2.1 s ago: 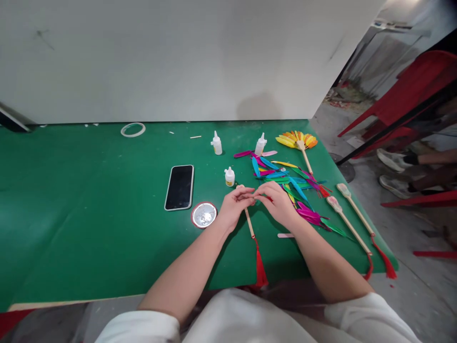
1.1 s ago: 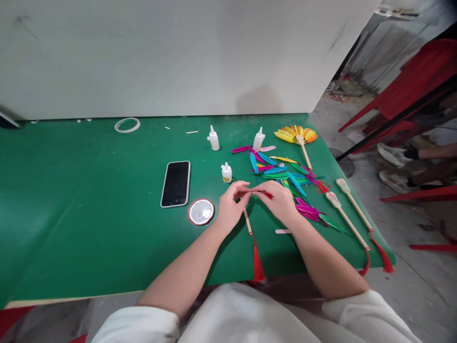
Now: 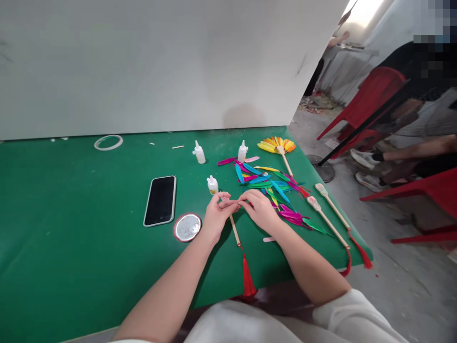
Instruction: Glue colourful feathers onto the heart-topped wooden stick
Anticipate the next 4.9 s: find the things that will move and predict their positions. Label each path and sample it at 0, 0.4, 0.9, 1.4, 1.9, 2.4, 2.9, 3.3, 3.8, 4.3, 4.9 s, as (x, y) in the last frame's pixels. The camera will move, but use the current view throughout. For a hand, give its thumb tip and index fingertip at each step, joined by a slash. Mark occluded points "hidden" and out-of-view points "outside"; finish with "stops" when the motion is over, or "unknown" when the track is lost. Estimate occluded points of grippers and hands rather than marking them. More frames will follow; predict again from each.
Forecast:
left hand: (239, 204)/(229, 196) (238, 204)/(230, 196) (237, 204)/(229, 198) (237, 202)/(234, 197) (239, 203)/(237, 202) (239, 205)/(237, 204) (240, 205)/(238, 202) (238, 205)/(236, 203) (239, 206)/(238, 202) (240, 207)/(240, 202) (237, 204)/(235, 203)
right hand: (242, 201)/(238, 203) (241, 202)/(232, 201) (245, 199)/(237, 196) (246, 197)/(238, 195) (250, 195)/(242, 192) (241, 208)/(237, 204) (243, 203)/(240, 203) (242, 205)/(238, 205) (242, 203)/(238, 204) (242, 203)/(240, 204) (241, 205)/(236, 206)

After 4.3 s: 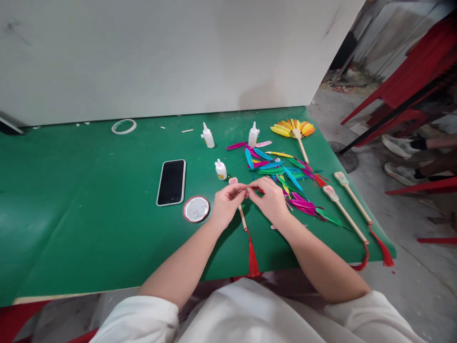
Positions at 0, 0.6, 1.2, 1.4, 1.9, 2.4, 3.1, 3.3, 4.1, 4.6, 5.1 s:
blue feather: (293, 179) (293, 179) (293, 179) (293, 179) (293, 179) (293, 179) (293, 179) (293, 179) (293, 179) (293, 179) (299, 169)
left hand: (248, 192)/(248, 187) (245, 189)/(243, 188) (248, 192)/(242, 188) (250, 193)/(244, 188) (248, 193)/(243, 186) (248, 193)/(246, 188) (247, 192)/(247, 189) (247, 192)/(247, 188) (236, 146)/(240, 141) (232, 131)/(233, 132) (225, 140)/(226, 142)
right hand: (250, 188)/(248, 189) (248, 190)/(243, 191) (250, 190)/(246, 191) (252, 191)/(248, 191) (250, 190)/(246, 190) (252, 188)/(248, 188) (250, 188)/(249, 188) (250, 187)/(249, 188) (321, 166)/(316, 166) (298, 185)/(302, 188) (303, 180)/(300, 173)

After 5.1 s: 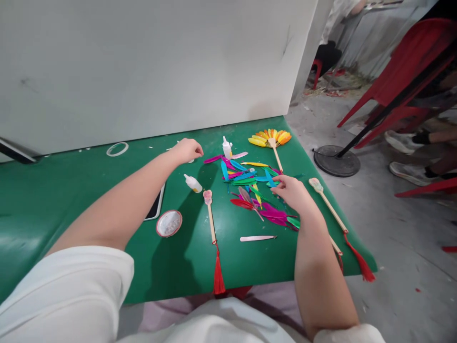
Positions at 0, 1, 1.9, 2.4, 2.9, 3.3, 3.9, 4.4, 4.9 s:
blue feather: (270, 178) (261, 173) (216, 180) (210, 180) (212, 180) (205, 176) stops
left hand: (199, 155)/(202, 157) (261, 191)/(260, 178) (221, 186)/(226, 184) (212, 185)/(222, 183) (213, 185)/(226, 188) (206, 182)/(218, 183) (210, 181)/(220, 183) stops
right hand: (273, 189)/(272, 183) (256, 183)/(263, 184) (247, 190)/(241, 180) (255, 185)/(248, 186) (248, 185)/(246, 179) (229, 182)/(233, 180) (225, 184)/(231, 186) (237, 177)/(243, 172) (230, 189)/(225, 189)

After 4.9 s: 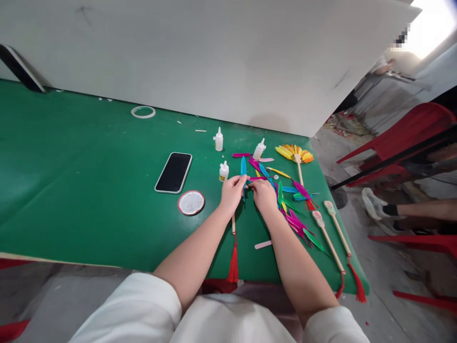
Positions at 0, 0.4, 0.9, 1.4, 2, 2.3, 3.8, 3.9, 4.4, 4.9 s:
blue feather: (243, 171) (245, 172) (250, 174) (253, 175) (253, 175) (256, 176) (204, 217) (199, 219) stops
blue feather: (258, 170) (264, 169) (262, 173) (263, 171) (260, 173) (263, 173) (259, 204) stops
left hand: (247, 175)/(250, 179) (248, 177)/(253, 179) (253, 180)/(253, 182) (255, 182)/(255, 183) (255, 182)/(254, 183) (256, 183)/(255, 184) (211, 225)/(212, 222) (207, 225)/(207, 222) stops
right hand: (255, 188)/(248, 186) (269, 179)/(265, 170) (261, 179)/(256, 180) (260, 182)/(258, 185) (257, 184)/(254, 183) (259, 184)/(256, 182) (230, 237)/(234, 237) (231, 236)/(235, 237) (234, 235)/(237, 236) (231, 234)/(239, 231)

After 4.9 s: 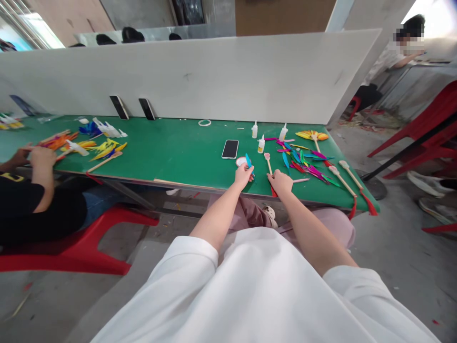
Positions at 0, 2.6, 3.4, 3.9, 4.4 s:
blue feather: (249, 163) (241, 171) (240, 167) stops
left hand: (253, 167)/(253, 167) (244, 166)/(242, 174) (244, 162)/(241, 169) (244, 160)/(241, 166) (246, 162)/(244, 166)

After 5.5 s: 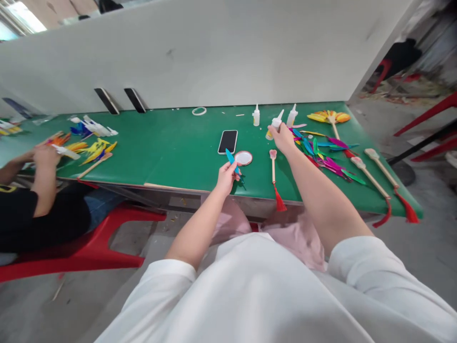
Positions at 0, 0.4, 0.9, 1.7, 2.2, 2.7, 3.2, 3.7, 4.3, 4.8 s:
blue feather: (232, 160) (234, 162) (239, 161) (249, 160) (247, 162) (249, 223) (286, 233) (295, 224) (236, 222) hidden
small white glue bottle with yellow label: (275, 126) (290, 151) (285, 155) (291, 159) (286, 161) (296, 160) (295, 160) (295, 159) (298, 161) (300, 162)
left hand: (238, 161)/(240, 165) (239, 160)/(241, 165) (245, 157)/(250, 162) (260, 158)/(263, 157) (259, 161)/(262, 160) (260, 223)/(263, 228) (288, 238)/(287, 245) (297, 232)/(292, 235) (230, 221)/(236, 215) unknown
right hand: (269, 128)/(273, 130) (285, 149)/(287, 151) (275, 158)/(280, 157) (288, 160)/(287, 163) (284, 164)/(286, 163) (295, 158)/(293, 162) (293, 158)/(292, 162) (293, 158)/(292, 162) (287, 163)/(296, 160) (288, 163)/(296, 160)

